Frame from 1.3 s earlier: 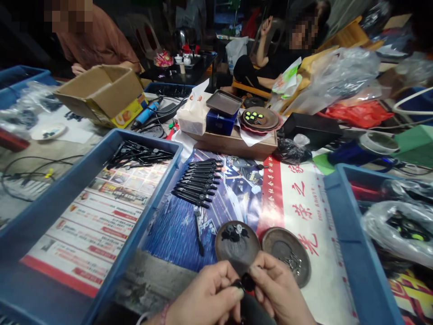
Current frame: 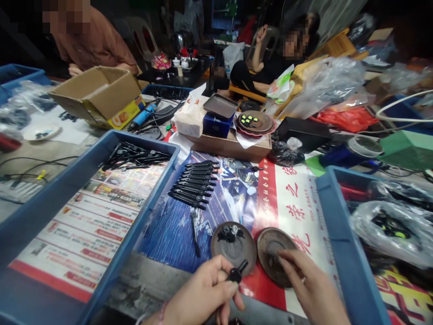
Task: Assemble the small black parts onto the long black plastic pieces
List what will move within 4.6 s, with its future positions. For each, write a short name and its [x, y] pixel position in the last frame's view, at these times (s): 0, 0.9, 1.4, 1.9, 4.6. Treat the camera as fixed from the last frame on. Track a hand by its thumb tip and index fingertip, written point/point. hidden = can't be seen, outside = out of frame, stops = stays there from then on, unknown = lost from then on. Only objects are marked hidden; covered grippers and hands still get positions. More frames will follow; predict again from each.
long black plastic piece: [223, 294] [222, 288] [222, 285] [222, 291] [224, 286]
left hand: [242, 282]/[237, 276] [237, 281]/[233, 279] [237, 282]/[231, 276] [235, 287]/[232, 283] [228, 286]/[235, 280]
right hand: [279, 259]/[274, 258] [288, 253]/[287, 256] [302, 285]/[307, 297] [307, 283]/[302, 283] [232, 282]/[242, 280]

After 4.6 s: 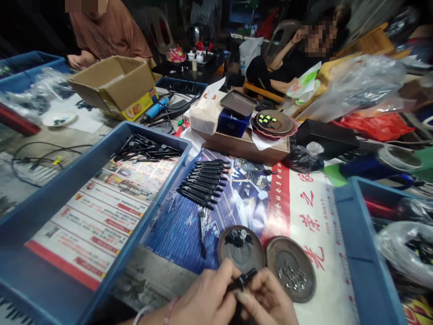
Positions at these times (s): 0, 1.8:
long black plastic piece: [231, 292] [233, 237]
long black plastic piece: [202, 237] [196, 244]
small round black part with stem: [242, 281] [249, 242]
left hand: [236, 293]/[243, 287] [196, 233]/[198, 232]
right hand: [241, 290]/[250, 288] [243, 245]/[238, 243]

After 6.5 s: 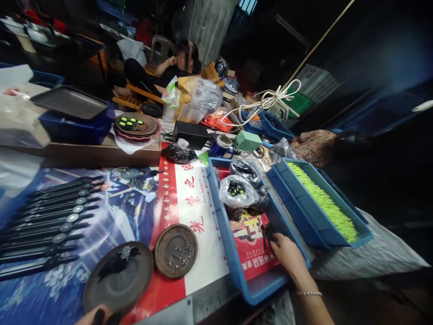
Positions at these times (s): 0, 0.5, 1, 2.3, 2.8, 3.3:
right hand: [271, 240]/[273, 238] [226, 280]/[219, 273] [180, 273]/[175, 273] unknown

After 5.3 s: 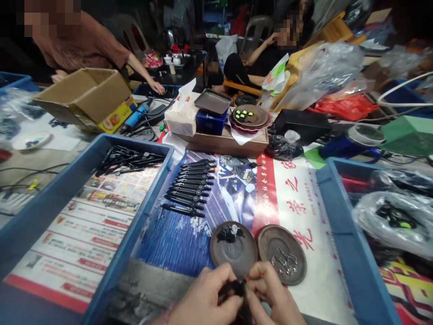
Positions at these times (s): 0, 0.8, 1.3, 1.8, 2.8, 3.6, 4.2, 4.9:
long black plastic piece: [230, 293] [231, 302] [235, 295] [229, 283] [230, 281] [214, 279] [215, 275] [220, 284]
left hand: [237, 299]/[234, 299] [243, 279]/[236, 287] [243, 284]/[238, 282] [240, 274]/[244, 281] [239, 279]/[248, 271] [229, 271]/[226, 276] [226, 274]/[225, 275] [232, 287]/[226, 286]

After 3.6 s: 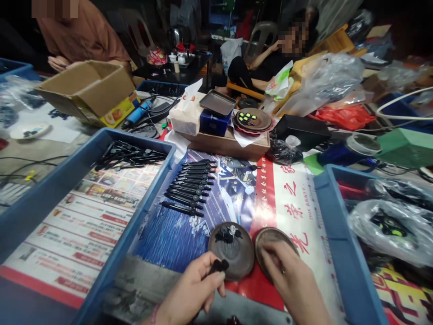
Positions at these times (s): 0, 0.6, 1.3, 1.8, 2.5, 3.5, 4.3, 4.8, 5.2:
long black plastic piece: [211, 278] [212, 275] [216, 283] [220, 287] [229, 297] hidden [224, 291] [223, 289] [221, 286]
small round black part with stem: hidden hidden hidden hidden hidden [233, 228] [241, 284] [243, 276] [235, 281]
left hand: [226, 271]/[223, 276] [224, 274]/[222, 275] [229, 287]/[222, 286] [224, 278]/[225, 281] [234, 299]/[227, 289] unknown
right hand: [263, 248]/[260, 249] [238, 246]/[241, 254] [229, 272]/[224, 284] [231, 277]/[231, 286] [234, 292]/[227, 286] [241, 226]/[236, 227] [244, 269]/[239, 273] [246, 258]/[248, 272] [236, 265]/[242, 280]

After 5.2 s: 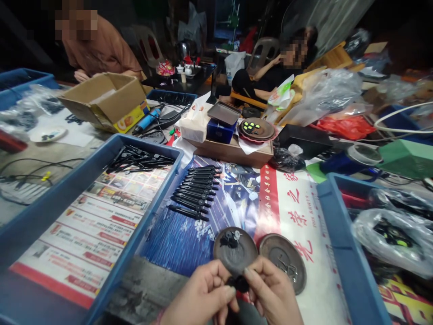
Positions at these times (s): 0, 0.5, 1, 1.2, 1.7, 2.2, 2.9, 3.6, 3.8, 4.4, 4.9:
long black plastic piece: [228, 289] [227, 298] [231, 301] [231, 291] [231, 292] [233, 294] [231, 302] [238, 298] [237, 296] [229, 293] [230, 292]
small round black part with stem: [242, 283] [241, 304] [246, 312] [257, 282] [244, 283] [241, 287] [241, 291] [243, 284] [245, 282] [240, 276] [242, 276]
left hand: [241, 289]/[235, 290] [238, 289]/[236, 292] [243, 291]/[236, 296] [245, 288]/[235, 292] [241, 294]/[236, 294] [239, 300]/[239, 270] [243, 304]/[242, 274] [251, 293]/[243, 291] [251, 290]/[244, 289] [245, 286]/[238, 282] [244, 286]/[238, 281]
right hand: [243, 267]/[248, 284] [242, 288]/[247, 294] [243, 287]/[240, 288] [255, 264]/[257, 278] [243, 267]/[247, 282] [244, 270]/[241, 280] [254, 266]/[247, 279] [247, 269]/[238, 276] [258, 270]/[251, 277] [283, 257]/[285, 264] [289, 261]/[291, 260]

